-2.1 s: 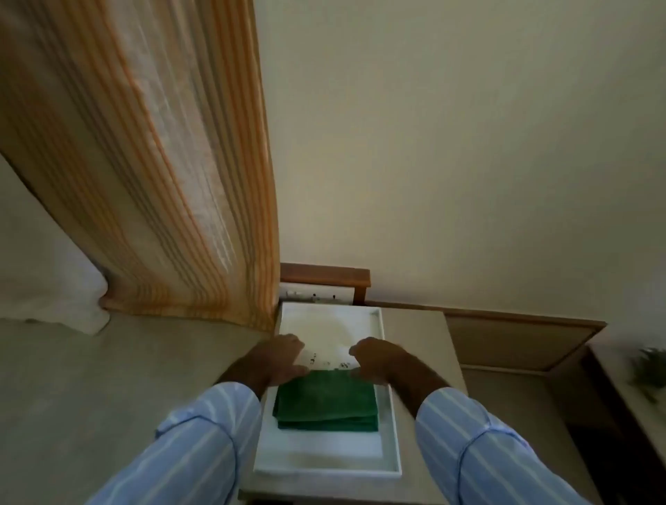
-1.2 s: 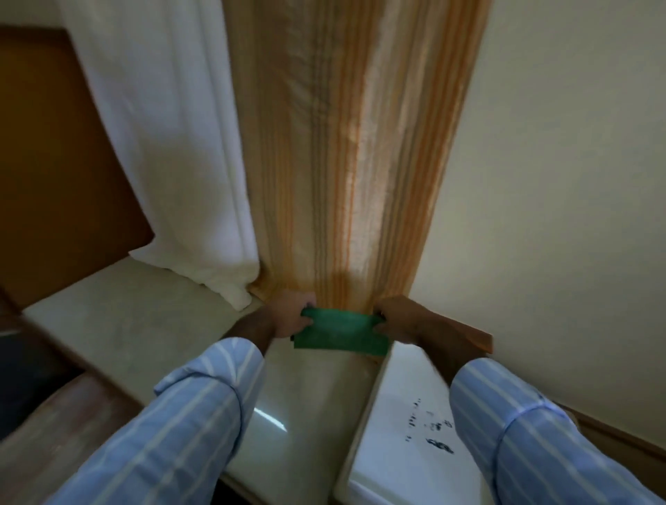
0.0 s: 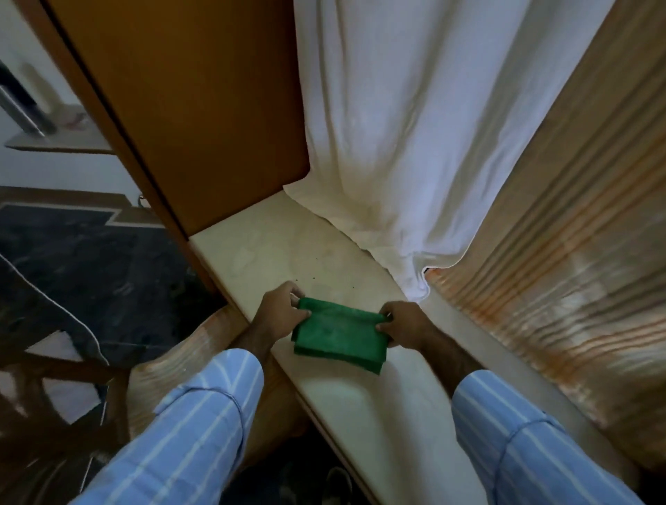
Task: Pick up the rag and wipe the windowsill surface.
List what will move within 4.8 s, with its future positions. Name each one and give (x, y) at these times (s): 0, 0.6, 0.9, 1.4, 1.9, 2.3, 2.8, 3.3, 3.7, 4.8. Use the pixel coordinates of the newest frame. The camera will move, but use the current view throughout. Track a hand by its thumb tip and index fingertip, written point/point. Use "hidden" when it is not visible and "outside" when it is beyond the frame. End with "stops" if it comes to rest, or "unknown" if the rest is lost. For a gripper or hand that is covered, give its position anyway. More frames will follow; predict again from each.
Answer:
folded green rag: (340, 334) (305, 340) (297, 330) (317, 258) (278, 305) (307, 306) (333, 299) (315, 332) (278, 289) (311, 296)
left hand: (308, 315)/(302, 301) (302, 312)/(298, 308) (308, 329)/(297, 313) (327, 257)/(322, 243) (288, 303)/(284, 289) (317, 308)/(318, 291) (344, 302)/(346, 287) (327, 342)/(336, 328) (287, 290)/(290, 278) (324, 296)/(315, 280)
right hand: (381, 328)/(382, 323) (346, 325)/(357, 332) (363, 327)/(376, 308) stops

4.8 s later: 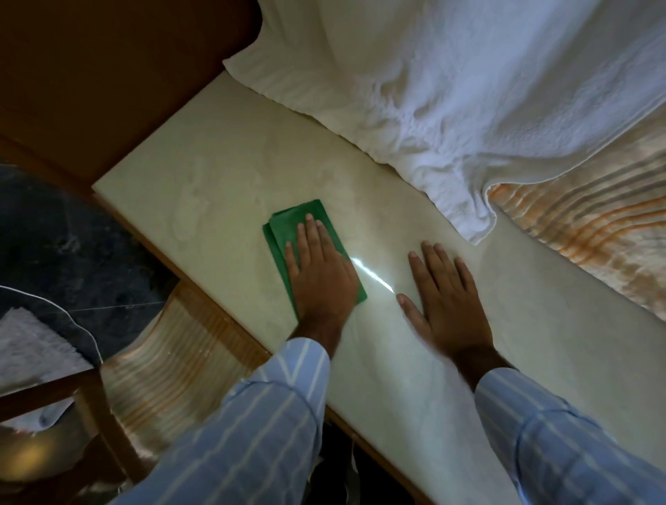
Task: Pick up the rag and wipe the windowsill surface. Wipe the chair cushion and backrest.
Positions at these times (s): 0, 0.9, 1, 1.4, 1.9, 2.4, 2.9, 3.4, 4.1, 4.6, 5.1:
folded green rag: (314, 260) (308, 283) (282, 283) (176, 373) (196, 394) (154, 343) (157, 338) (241, 396) (149, 369) (199, 421) (154, 378)
left hand: (335, 257)/(314, 230) (288, 268)/(279, 268) (256, 276)/(249, 272) (155, 389)/(137, 378) (160, 420)/(167, 411) (136, 369)/(118, 370) (159, 346)/(159, 332) (240, 408)/(247, 394) (154, 384)/(149, 366) (191, 441)/(186, 417) (157, 395)/(153, 375)
right hand: (406, 293)/(418, 254) (334, 302)/(344, 300) (318, 292)/(323, 291) (192, 361)/(206, 336) (220, 370)/(223, 366) (176, 319)/(179, 314) (198, 315)/(188, 301) (195, 315)/(185, 301) (194, 332)/(180, 317) stops

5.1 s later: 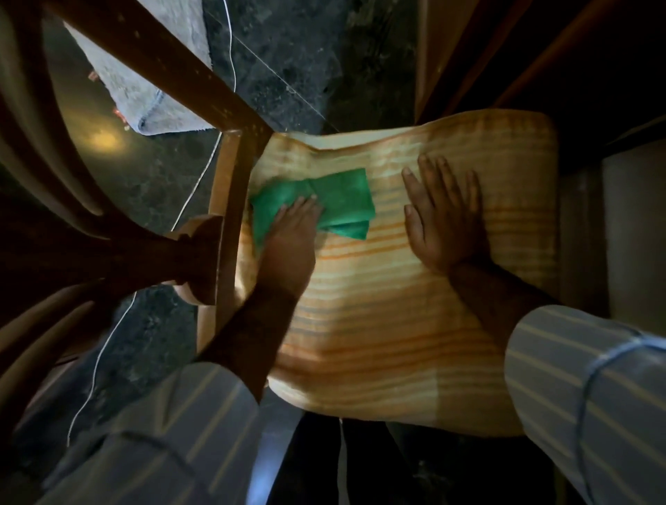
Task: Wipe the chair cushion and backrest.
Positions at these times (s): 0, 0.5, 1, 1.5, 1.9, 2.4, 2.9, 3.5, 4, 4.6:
folded green rag: (313, 207) (341, 289) (341, 279) (285, 180) hidden hidden outside outside outside hidden
left hand: (302, 231)/(313, 203) (339, 306)/(336, 284) (316, 275)/(300, 271) (103, 73)/(81, 47) unknown
right hand: (410, 204)/(412, 166) (398, 217)/(400, 192) (360, 262)/(372, 260) (356, 117)/(342, 134) (87, 20)/(101, 45) unknown

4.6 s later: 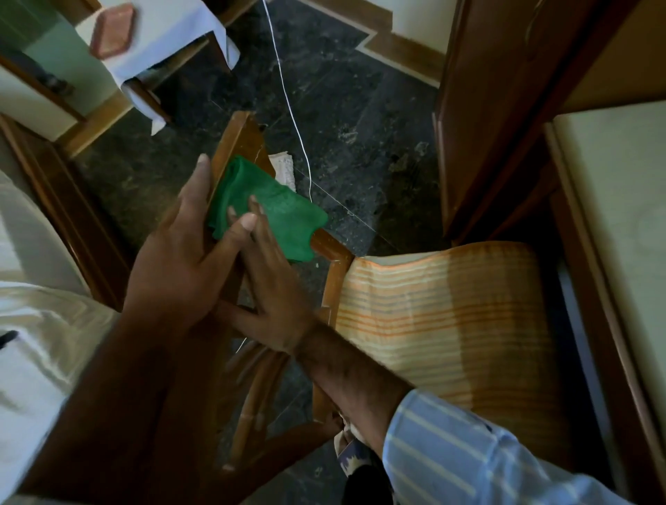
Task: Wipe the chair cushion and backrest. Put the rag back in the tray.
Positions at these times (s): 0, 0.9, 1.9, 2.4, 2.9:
folded green rag: (264, 208) (341, 250) hidden hidden hidden
left hand: (248, 215)/(199, 150) (266, 218)/(253, 201) unknown
right hand: (209, 296)/(240, 209) (380, 271)/(378, 251) unknown

